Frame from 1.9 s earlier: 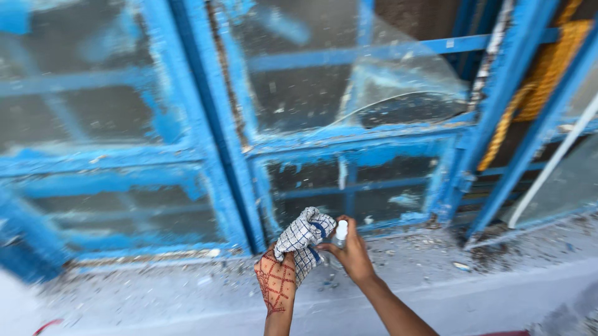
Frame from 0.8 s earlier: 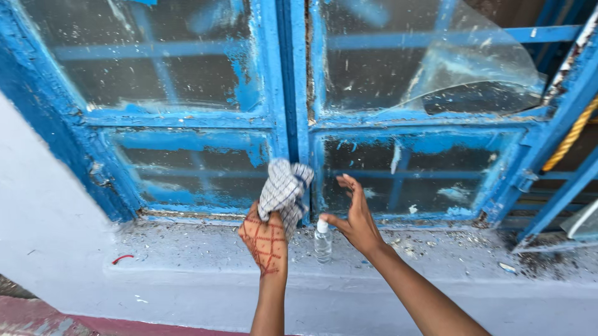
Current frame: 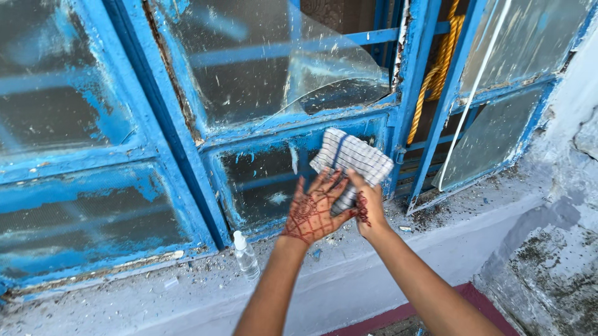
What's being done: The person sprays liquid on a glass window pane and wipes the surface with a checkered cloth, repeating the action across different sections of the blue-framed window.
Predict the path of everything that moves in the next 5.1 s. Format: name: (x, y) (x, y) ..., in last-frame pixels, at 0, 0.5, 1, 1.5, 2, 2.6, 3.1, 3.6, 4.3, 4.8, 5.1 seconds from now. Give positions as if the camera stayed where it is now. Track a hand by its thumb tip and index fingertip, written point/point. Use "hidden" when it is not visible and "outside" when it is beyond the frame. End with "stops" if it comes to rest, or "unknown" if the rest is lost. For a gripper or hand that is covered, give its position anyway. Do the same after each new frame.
white and blue checkered cloth: (352, 162) (375, 145) (319, 156) (341, 149) (367, 144) (353, 146) (292, 171) (311, 158) (262, 181) (284, 175) (271, 197)
left hand: (346, 206)/(337, 178) (267, 172)/(263, 133) (256, 173)/(242, 139) (253, 175)/(237, 141) (249, 180)/(228, 147) (245, 181)/(227, 149) (256, 182)/(228, 146) (248, 184)/(230, 150) (228, 202)/(218, 160) stops
right hand: (349, 173)/(348, 169) (359, 159)/(394, 141) (309, 190)/(289, 165) (311, 180)/(316, 148) (344, 178)/(340, 146) (350, 179)/(338, 164) (307, 194)/(283, 190) (303, 197)/(283, 175) (274, 202)/(246, 202) (296, 198)/(271, 196) (287, 211)/(258, 215)

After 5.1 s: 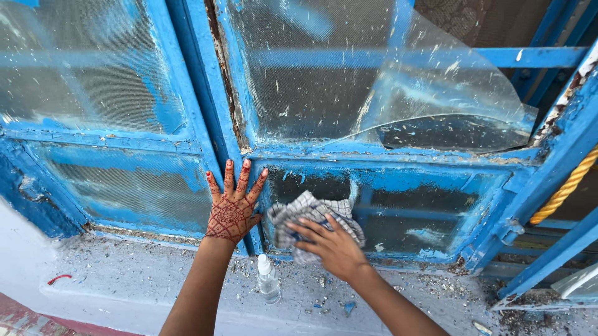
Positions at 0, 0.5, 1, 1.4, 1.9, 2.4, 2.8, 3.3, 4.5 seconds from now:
white and blue checkered cloth: (315, 226) (350, 208) (426, 200) (339, 187) (364, 227) (335, 199) (326, 146) outside outside
left hand: (263, 219)/(266, 172) (263, 220)/(266, 174) (261, 219)/(265, 174) (263, 223)/(267, 175) (262, 224)/(268, 176) (259, 196)/(254, 161) (256, 68)/outside outside outside
right hand: (328, 248)/(295, 241) (350, 236)/(322, 222) (395, 229)/(391, 203) (317, 230)/(306, 200) (370, 253)/(341, 243) (342, 228)/(307, 211) (330, 165)/(294, 146) outside outside

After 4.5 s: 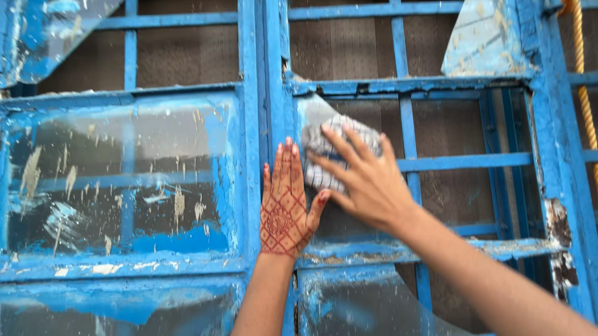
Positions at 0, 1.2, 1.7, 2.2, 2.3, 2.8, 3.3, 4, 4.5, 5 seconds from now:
white and blue checkered cloth: (341, 151) (354, 186) (353, 203) (358, 191) (365, 206) (359, 201) (339, 149) (346, 142) (349, 154) (386, 201)
left hand: (331, 192)/(293, 147) (332, 205)/(291, 155) (328, 209)/(291, 160) (339, 220)/(319, 188) (345, 236)/(325, 207) (357, 239)/(358, 210) (336, 173)/(331, 143) (348, 178)/(334, 140) (347, 192)/(333, 151) (382, 241)/(374, 197)
right hand: (326, 190)/(311, 148) (340, 221)/(321, 208) (334, 245)/(321, 226) (346, 240)/(330, 213) (356, 253)/(340, 228) (373, 240)/(362, 216) (352, 183)/(340, 154) (360, 178)/(345, 149) (365, 187)/(350, 162) (407, 233)/(387, 211)

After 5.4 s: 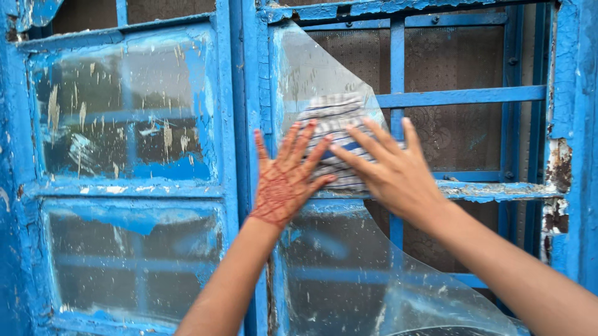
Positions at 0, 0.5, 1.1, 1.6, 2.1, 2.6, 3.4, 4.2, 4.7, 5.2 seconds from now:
white and blue checkered cloth: (340, 142) (356, 139) (304, 80) (317, 104) (323, 115) (327, 87) (322, 135) (315, 97) (324, 104) (331, 120)
left hand: (335, 179)/(330, 134) (351, 181)/(354, 140) (301, 118)/(297, 77) (307, 138)/(307, 100) (311, 146)/(311, 112) (320, 121)/(321, 85) (307, 165)/(312, 130) (299, 130)/(305, 97) (299, 130)/(317, 103) (306, 140)/(321, 115)
right hand: (354, 172)/(332, 146) (379, 173)/(350, 150) (323, 109)/(296, 84) (334, 134)/(309, 109) (348, 140)/(316, 118) (353, 114)/(324, 89) (354, 160)/(313, 134) (346, 125)/(308, 101) (363, 135)/(319, 109) (371, 135)/(327, 116)

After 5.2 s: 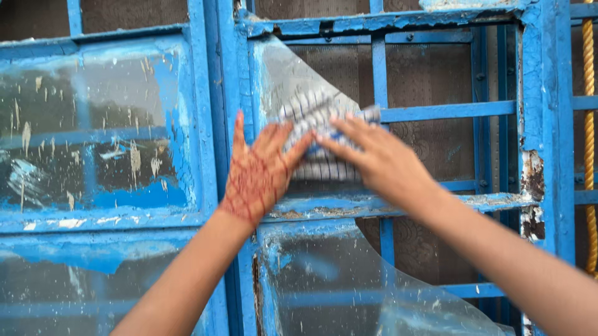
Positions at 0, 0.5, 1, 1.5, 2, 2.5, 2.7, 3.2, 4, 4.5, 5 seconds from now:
white and blue checkered cloth: (323, 136) (332, 161) (329, 164) (302, 110) (298, 83) (306, 113) (305, 108) (316, 110) (365, 159) (313, 152) (300, 134)
left hand: (297, 158)/(312, 132) (304, 181)/(323, 156) (308, 194)/(319, 162) (313, 141)/(290, 105) (308, 113)/(283, 72) (303, 143)/(295, 105) (302, 142)/(294, 104) (311, 140)/(310, 106) (348, 179)/(364, 152) (285, 170)/(305, 142) (275, 155)/(290, 127)
right hand: (364, 151)/(320, 134) (377, 172)/(329, 160) (368, 182)/(327, 160) (320, 143)/(303, 116) (318, 114)/(297, 83) (327, 145)/(307, 116) (325, 144)/(307, 114) (345, 142)/(324, 115) (400, 180)/(374, 156) (339, 174)/(315, 147) (332, 160)/(304, 133)

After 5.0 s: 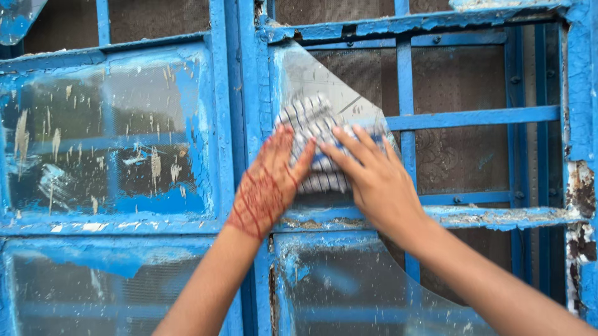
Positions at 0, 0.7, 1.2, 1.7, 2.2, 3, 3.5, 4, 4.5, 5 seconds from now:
white and blue checkered cloth: (320, 145) (328, 176) (335, 154) (347, 148) (360, 136) (348, 174) (364, 248) (362, 256) (329, 260) (382, 274)
left hand: (294, 165)/(310, 137) (298, 195)/(321, 169) (304, 176)/(329, 152) (317, 168)/(341, 142) (330, 160)/(356, 138) (320, 201)/(343, 172) (347, 287)/(361, 248) (356, 301)/(362, 263) (317, 302)/(326, 261) (377, 311)/(384, 277)
right hand: (354, 172)/(324, 144) (367, 202)/(331, 172) (375, 183)/(340, 154) (385, 172)/(354, 147) (404, 168)/(371, 140) (384, 203)/(362, 176) (389, 289)/(376, 257) (392, 302)/(376, 271) (358, 299)/(338, 267) (416, 313)/(394, 279)

